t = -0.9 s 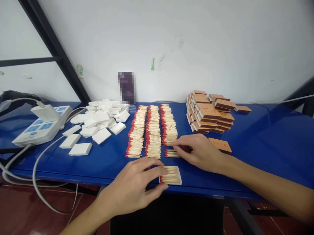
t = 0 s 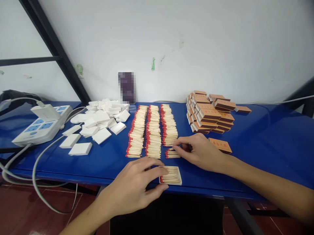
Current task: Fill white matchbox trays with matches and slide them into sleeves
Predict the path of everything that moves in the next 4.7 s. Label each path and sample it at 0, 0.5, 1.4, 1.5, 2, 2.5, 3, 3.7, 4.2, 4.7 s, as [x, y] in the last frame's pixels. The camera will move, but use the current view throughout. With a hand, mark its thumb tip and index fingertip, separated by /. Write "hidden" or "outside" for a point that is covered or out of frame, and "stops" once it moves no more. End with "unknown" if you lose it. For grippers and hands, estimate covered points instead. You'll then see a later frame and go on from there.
left hand: [164, 183]/[168, 176] [165, 184]/[168, 176] [165, 184]/[168, 177] [165, 185]/[168, 177] [165, 185]/[168, 177] [164, 184]/[170, 169] [163, 182]/[170, 159] [164, 183]/[169, 162] [164, 183]/[169, 164] [162, 184]/[167, 161]
right hand: [175, 147]/[174, 152] [178, 150]/[174, 153] [177, 153]/[175, 155] [177, 154]/[174, 156] [173, 157]/[173, 157] [173, 156]/[175, 159] [177, 157]/[176, 159] [179, 153]/[178, 156] [180, 151]/[180, 155] [185, 151]/[181, 153]

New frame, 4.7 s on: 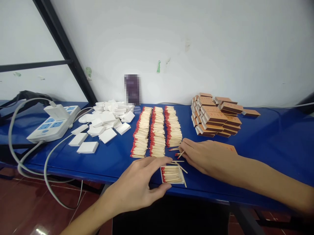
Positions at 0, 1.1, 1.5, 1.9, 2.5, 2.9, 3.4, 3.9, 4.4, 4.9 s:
white matchbox tray: [173, 175] [171, 174] [167, 171] [170, 176] [171, 179] [173, 185] [172, 187] [173, 187] [172, 183] [168, 176]
small bunch of red-tipped matches: [180, 155] [171, 172] [168, 170] hidden hidden hidden hidden hidden hidden hidden
few loose red-tipped matches: [181, 168] [181, 168] [181, 168] [180, 167] [182, 168] [179, 165] [173, 166] [177, 166] [175, 161] [171, 178]
left hand: [167, 184]/[172, 162] [167, 183]/[174, 174] [162, 181]/[175, 168] [165, 184]/[178, 177] [166, 188]/[174, 174] [166, 195]/[173, 181] [166, 197]/[172, 185] [168, 196]/[171, 182] [168, 194]/[171, 179] [165, 186]/[170, 157]
right hand: [190, 153]/[186, 155] [182, 168]/[184, 177] [182, 171]/[193, 175] [184, 168]/[190, 176] [187, 172]/[193, 178] [188, 167]/[190, 172] [180, 166]/[180, 173] [185, 163]/[183, 169] [181, 160]/[180, 164] [184, 178]/[184, 181]

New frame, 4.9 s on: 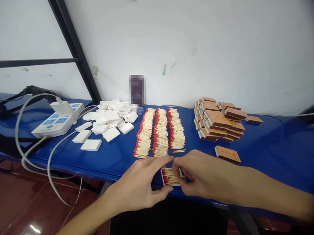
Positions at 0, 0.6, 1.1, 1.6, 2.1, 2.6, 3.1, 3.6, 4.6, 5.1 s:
left hand: [168, 187]/[175, 159] [172, 186]/[177, 176] [171, 187]/[179, 174] [172, 188]/[183, 180] [172, 188]/[179, 171] [172, 187]/[178, 176] stops
right hand: [187, 180]/[187, 183] [183, 170]/[187, 175] [180, 173]/[185, 177] [180, 175]/[185, 179] [185, 154]/[186, 155] [186, 153]/[182, 157] [184, 153]/[183, 157] [185, 155]/[182, 158] [184, 155]/[177, 156] [183, 150]/[178, 153]

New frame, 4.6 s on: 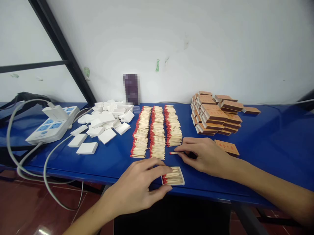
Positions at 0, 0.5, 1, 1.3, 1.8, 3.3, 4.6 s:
right hand: [180, 152]/[174, 153] [180, 147]/[175, 150] [179, 149]/[175, 152] [180, 149]/[175, 153] [180, 149]/[177, 154] [180, 146]/[178, 151] [178, 146]/[175, 149]

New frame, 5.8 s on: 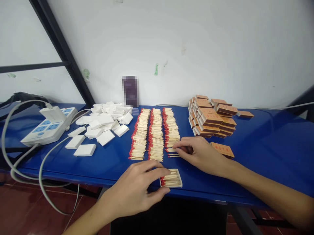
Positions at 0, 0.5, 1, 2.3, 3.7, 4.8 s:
small bunch of red-tipped matches: [173, 153] [172, 153] [172, 153] [173, 158] [175, 160] [175, 164]
left hand: [167, 188]/[173, 175] [167, 188]/[174, 175] [167, 188]/[173, 176] [166, 187]/[173, 167] [166, 185]/[174, 165] [163, 184]/[169, 155]
right hand: [176, 148]/[174, 154] [176, 151]/[172, 156] [177, 153]/[170, 156] [173, 157]/[176, 160] [176, 159]/[174, 163] [178, 167]/[177, 170]

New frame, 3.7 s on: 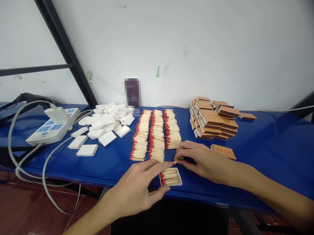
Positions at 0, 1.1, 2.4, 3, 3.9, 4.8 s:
orange matchbox sleeve: [224, 152] [224, 152] [224, 152] [220, 157] [178, 179] [291, 115]
small bunch of red-tipped matches: [177, 162] [176, 165] [169, 172] hidden hidden hidden
left hand: [167, 186]/[175, 166] [164, 186]/[170, 156] [167, 184]/[173, 176] [167, 183]/[174, 174] [169, 191]/[171, 159] [169, 185]/[172, 168]
right hand: [177, 161]/[176, 164] [179, 168]/[178, 171] [181, 189]/[173, 187] [219, 165]/[209, 154] [182, 188]/[173, 177] [285, 113]/[283, 113]

